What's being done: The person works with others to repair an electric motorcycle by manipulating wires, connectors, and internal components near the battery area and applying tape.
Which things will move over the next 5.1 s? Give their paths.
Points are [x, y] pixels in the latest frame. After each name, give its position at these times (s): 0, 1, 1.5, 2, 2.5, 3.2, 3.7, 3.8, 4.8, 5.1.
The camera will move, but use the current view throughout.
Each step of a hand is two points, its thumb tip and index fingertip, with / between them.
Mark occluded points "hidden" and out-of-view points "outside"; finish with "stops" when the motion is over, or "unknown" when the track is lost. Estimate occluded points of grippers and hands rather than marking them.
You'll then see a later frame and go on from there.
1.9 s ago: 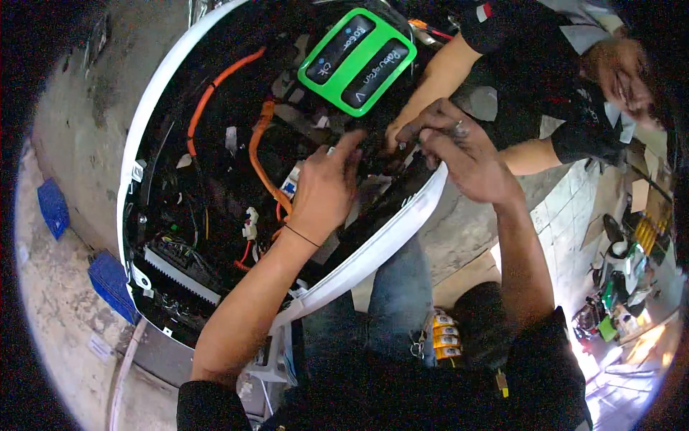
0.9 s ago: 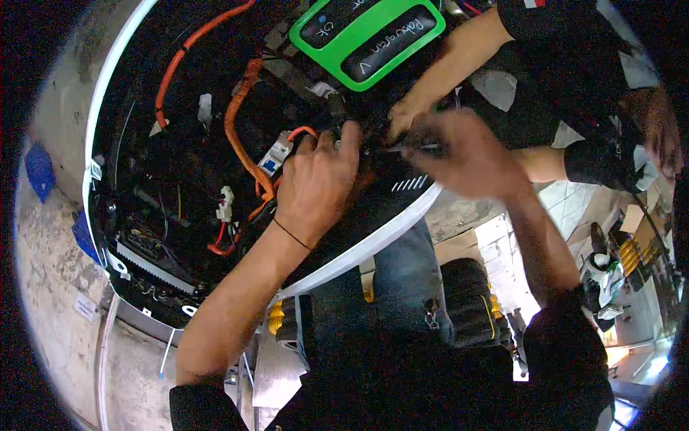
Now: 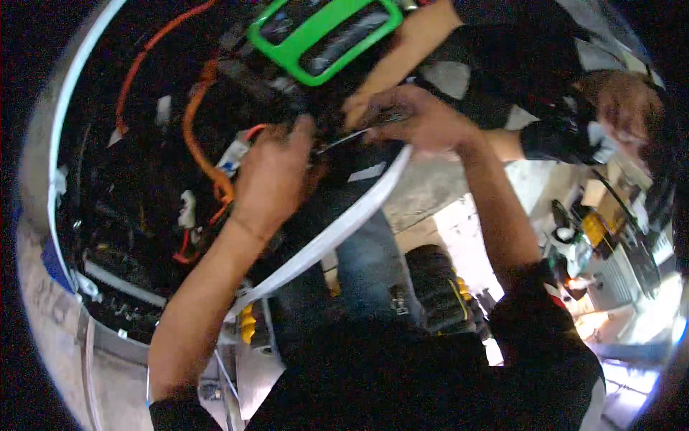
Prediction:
small silver wrench: [355, 134] [366, 147] [341, 196] [328, 181] [518, 89] [486, 77] [471, 116] [458, 135] [360, 126] [359, 154]
left hand: [310, 160]/[300, 125] [311, 154]/[307, 129] [312, 155]/[323, 121] [299, 169]/[308, 109] unknown
right hand: [373, 137]/[364, 125] [376, 159]/[369, 140] [315, 225]/[327, 192] [306, 202]/[339, 188] [422, 58]/[494, 57] [449, 58]/[488, 52] [457, 89]/[472, 73] [476, 100]/[474, 76] [378, 110]/[368, 113] [367, 168]/[369, 150]

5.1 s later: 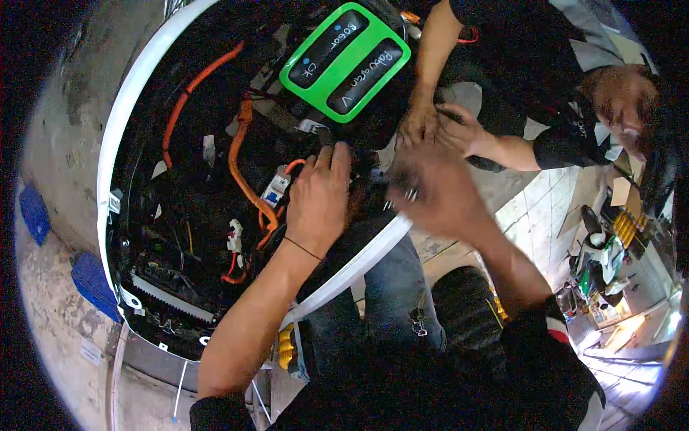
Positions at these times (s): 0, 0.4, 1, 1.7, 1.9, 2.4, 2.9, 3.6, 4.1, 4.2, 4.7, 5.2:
small silver wrench: [388, 181] [370, 209] [397, 173] [370, 216] [366, 205] [403, 173] [355, 202] [383, 157] [381, 154] [377, 155] [365, 195] [395, 175]
left hand: [341, 177]/[339, 153] [342, 177]/[358, 155] [353, 184]/[346, 157] [341, 168]/[347, 156] [339, 169]/[345, 155] [351, 167]/[354, 158] [341, 172]/[347, 158] [351, 182]/[341, 160] [351, 186]/[337, 167] [351, 185]/[334, 166] [343, 182]/[338, 163] [341, 178]/[338, 164]
right hand: [395, 193]/[396, 177] [366, 226]/[377, 201] [413, 181]/[407, 164] [366, 234]/[375, 207] [369, 226]/[380, 201] [415, 189]/[418, 174] [355, 231]/[366, 211] [402, 137]/[397, 141] [390, 138]/[385, 148] [389, 142]/[384, 152] [368, 224]/[375, 213] [412, 181]/[415, 173]

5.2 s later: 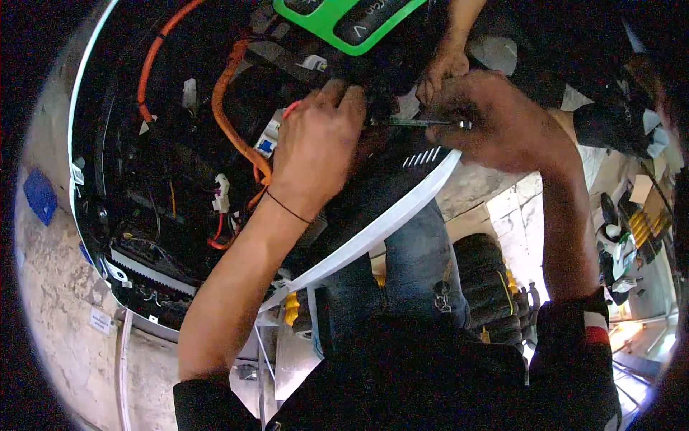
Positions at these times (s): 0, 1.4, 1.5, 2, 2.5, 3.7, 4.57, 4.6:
small silver wrench: [422, 123] [383, 146] [384, 142] [425, 108] [381, 138] [380, 142] [414, 98] [414, 98]
left hand: [354, 122]/[350, 104] [353, 116]/[357, 103] [354, 114]/[359, 102] [364, 114]/[361, 102] [351, 117]/[357, 100] [348, 117]/[351, 103] [368, 122]/[358, 101] [369, 123]/[358, 101]
right hand: [443, 132]/[447, 123] [399, 182]/[403, 157] [397, 181]/[402, 158] [452, 107]/[428, 89] [379, 195]/[385, 190] [396, 189]/[399, 170] [443, 84]/[435, 79] [439, 82]/[431, 78]

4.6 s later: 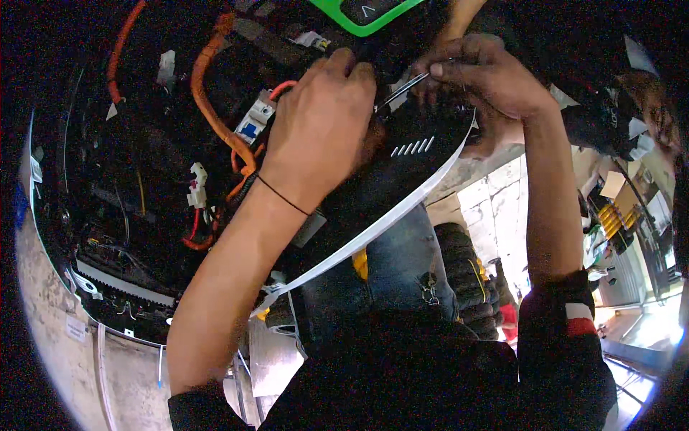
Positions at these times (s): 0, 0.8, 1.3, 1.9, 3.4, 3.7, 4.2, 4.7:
small silver wrench: [408, 87] [379, 144] [423, 111] [389, 130] [421, 102] [404, 98] [409, 109] [375, 126]
left hand: [365, 110]/[356, 86] [338, 106]/[346, 89] [354, 117]/[348, 87] [344, 106]/[353, 88] [369, 120]/[362, 85] [364, 119]/[354, 87] [350, 114]/[347, 91] [339, 114]/[347, 91]
right hand: [438, 73]/[428, 68] [386, 193]/[390, 159] [446, 132]/[433, 105] [378, 198]/[388, 155] [455, 111]/[440, 92] [438, 94]/[424, 85] [429, 132]/[423, 108] [378, 199]/[382, 170]

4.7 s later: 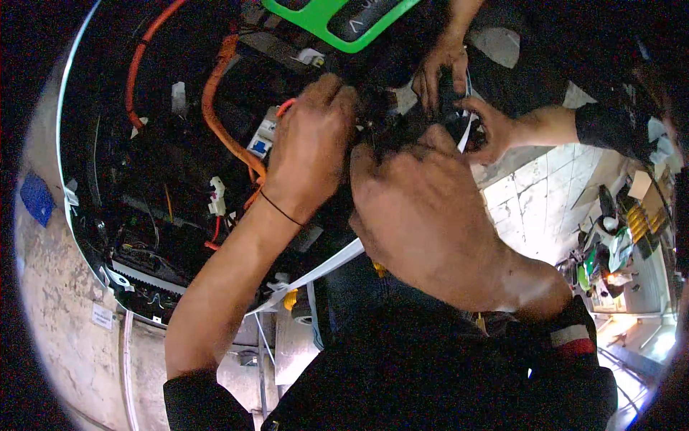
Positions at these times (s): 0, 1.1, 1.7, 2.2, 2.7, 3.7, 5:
small silver wrench: [368, 142] [406, 107] [370, 149] [416, 119] [408, 101] [376, 152] [374, 143]
left hand: [342, 127]/[347, 106] [368, 139]/[354, 109] [336, 121]/[345, 106] [365, 131]/[354, 101] [369, 133]/[355, 103] [349, 120]/[353, 105] [349, 117]/[355, 102]
right hand: [371, 211]/[375, 184] [436, 98]/[425, 97] [380, 196]/[390, 171] [446, 130]/[438, 111] [427, 77]/[421, 84] [377, 218]/[391, 197] [380, 193]/[391, 174]

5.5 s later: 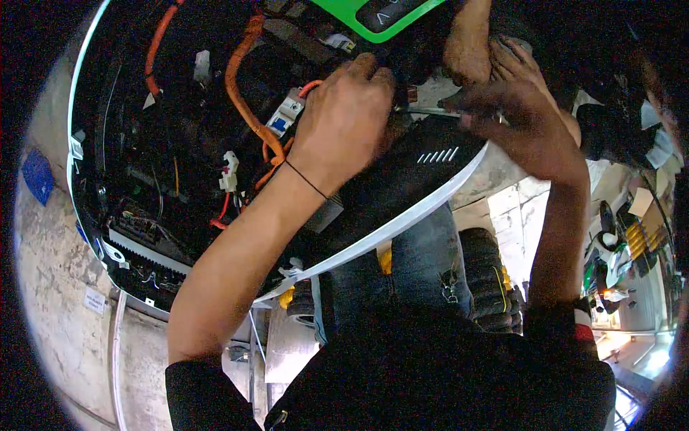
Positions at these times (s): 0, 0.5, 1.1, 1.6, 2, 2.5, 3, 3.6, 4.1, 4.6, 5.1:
small silver wrench: [436, 111] [394, 131] [434, 101] [428, 96] [393, 131] [410, 143] [432, 121] [431, 96] [393, 145] [444, 101] hidden
left hand: [388, 114]/[377, 89] [361, 105]/[371, 89] [384, 119]/[377, 92] [382, 113]/[375, 89] [377, 106]/[397, 86] [385, 106]/[402, 93] [383, 105]/[395, 92] [387, 111]/[384, 80] [374, 109]/[400, 91] [387, 116]/[396, 87] [347, 113]/[358, 81]
right hand: [471, 125]/[461, 101] [386, 181]/[393, 162] [467, 94]/[455, 82] [453, 79]/[443, 77] [381, 186]/[393, 164] [415, 159]/[420, 133] [445, 126]/[443, 107] [449, 80]/[433, 74] [360, 193]/[366, 164] [467, 108]/[452, 89] [418, 91]/[405, 82]

